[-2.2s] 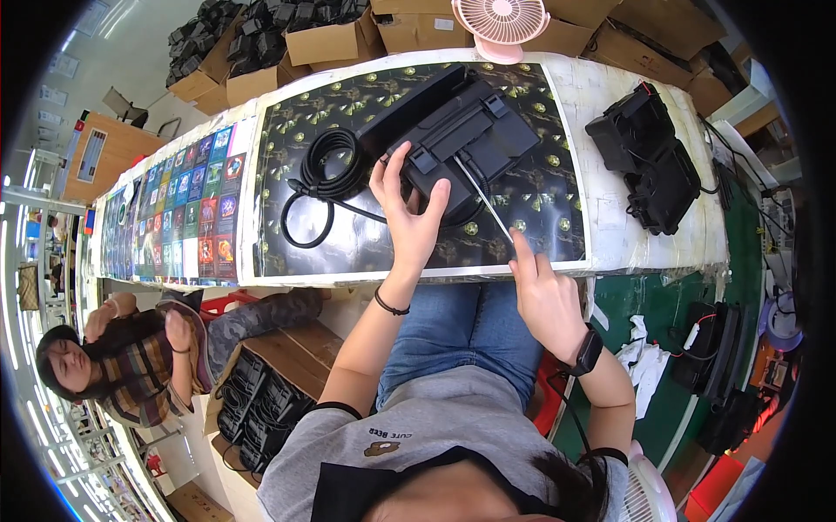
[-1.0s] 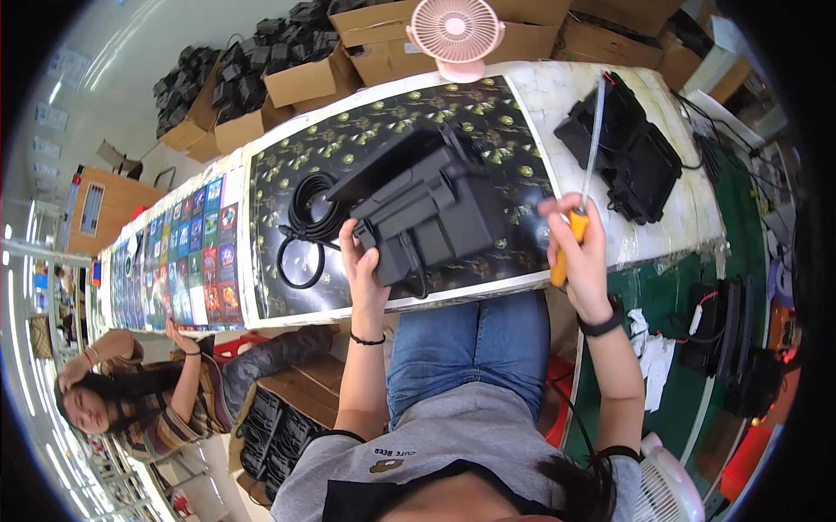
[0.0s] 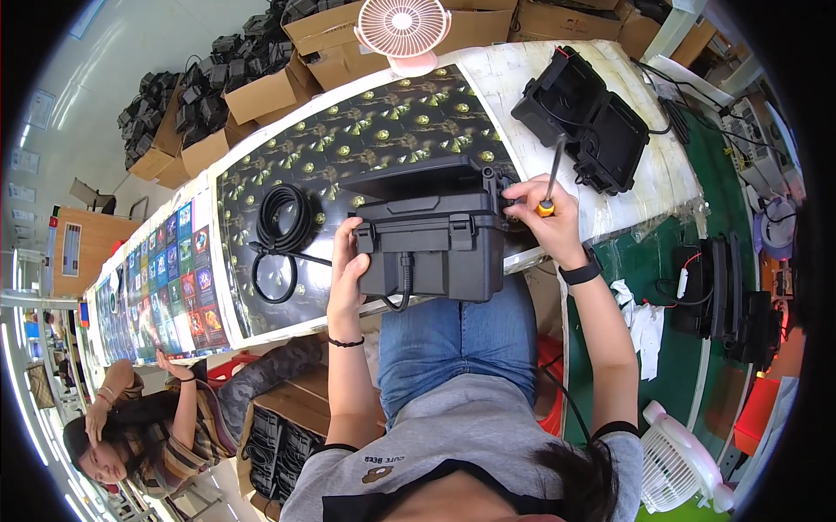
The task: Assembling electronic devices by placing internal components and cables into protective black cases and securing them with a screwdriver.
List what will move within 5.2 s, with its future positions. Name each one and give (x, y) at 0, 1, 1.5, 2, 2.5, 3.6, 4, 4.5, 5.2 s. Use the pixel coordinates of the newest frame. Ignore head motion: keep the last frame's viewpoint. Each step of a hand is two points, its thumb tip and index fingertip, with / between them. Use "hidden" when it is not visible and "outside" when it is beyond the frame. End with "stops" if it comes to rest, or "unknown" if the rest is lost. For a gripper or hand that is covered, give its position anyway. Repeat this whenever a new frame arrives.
yellow-handled screwdriver: (549, 193) (541, 191) (539, 193) (546, 192) (538, 194) (547, 147) (536, 174) stops
black case with panel and cable: (425, 235) (438, 233) (435, 238) (438, 233) (440, 241) (227, 233) (204, 296) stops
black case with panel and cable: (583, 120) (583, 120) (583, 120) (583, 120) (583, 120) (588, 119) (520, 151) (449, 214) (451, 213)
left hand: (364, 256)/(356, 216) (366, 263)/(353, 223) (365, 262)/(353, 223) (364, 262)/(354, 225) (365, 262)/(356, 223) (202, 263)/(189, 258) (340, 215)/(334, 198) (396, 283)/(378, 240) (391, 255)/(375, 240)
right hand: (508, 207)/(535, 206) (504, 211)/(533, 210) (507, 209)/(529, 208) (501, 208)/(530, 210) (499, 210)/(523, 211) (560, 164)/(564, 157) (521, 203)/(546, 202) (502, 205)/(530, 200) (502, 203)/(527, 198)

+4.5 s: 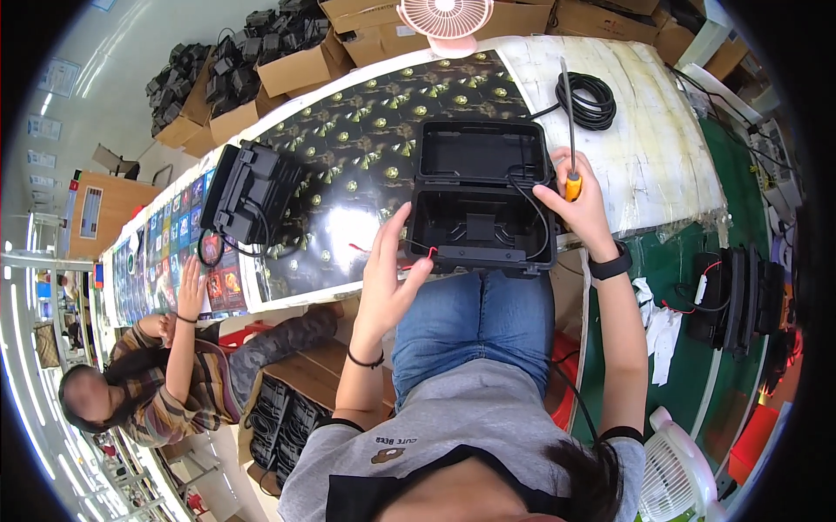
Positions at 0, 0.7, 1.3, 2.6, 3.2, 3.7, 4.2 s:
yellow-handled screwdriver: (573, 167) (573, 168) (581, 176) (600, 180) (597, 175) (595, 178) (615, 176)
white battery with red wires: hidden (446, 221) (461, 251) (457, 235) (463, 222) stops
left hand: (427, 254)/(413, 209) (426, 225)/(411, 208) (455, 266)/(461, 235) (460, 273)/(452, 223) (529, 278)/(552, 249) (530, 282)/(551, 249) (536, 263)/(558, 245)
right hand: (537, 189)/(564, 188) (537, 187)/(561, 186) (536, 201)/(566, 198) (545, 195)/(574, 208) (544, 191)/(570, 202) (544, 191)/(569, 205) (568, 187)/(585, 192)

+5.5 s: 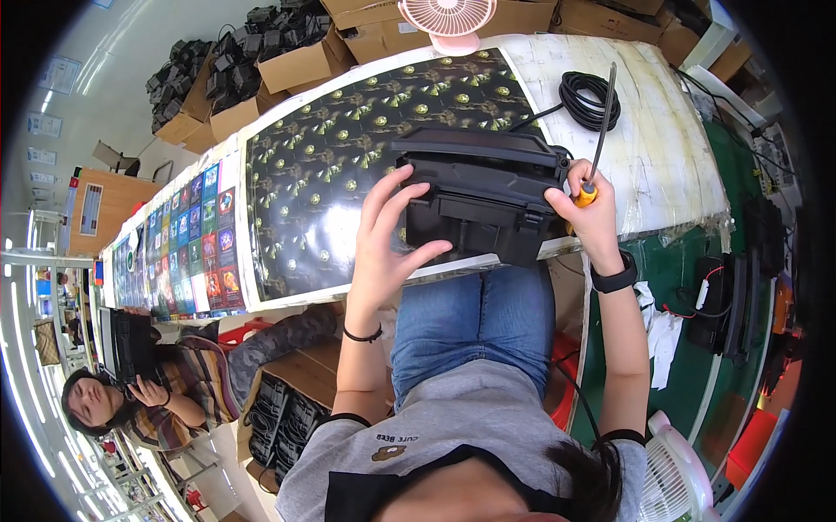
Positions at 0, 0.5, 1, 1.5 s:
left hand: (443, 240)/(423, 185) (442, 232)/(427, 177) (450, 236)/(429, 194) (446, 243)/(435, 199)
right hand: (543, 192)/(577, 192) (557, 168)/(571, 168) (538, 208)/(543, 181) (544, 193)/(547, 153)

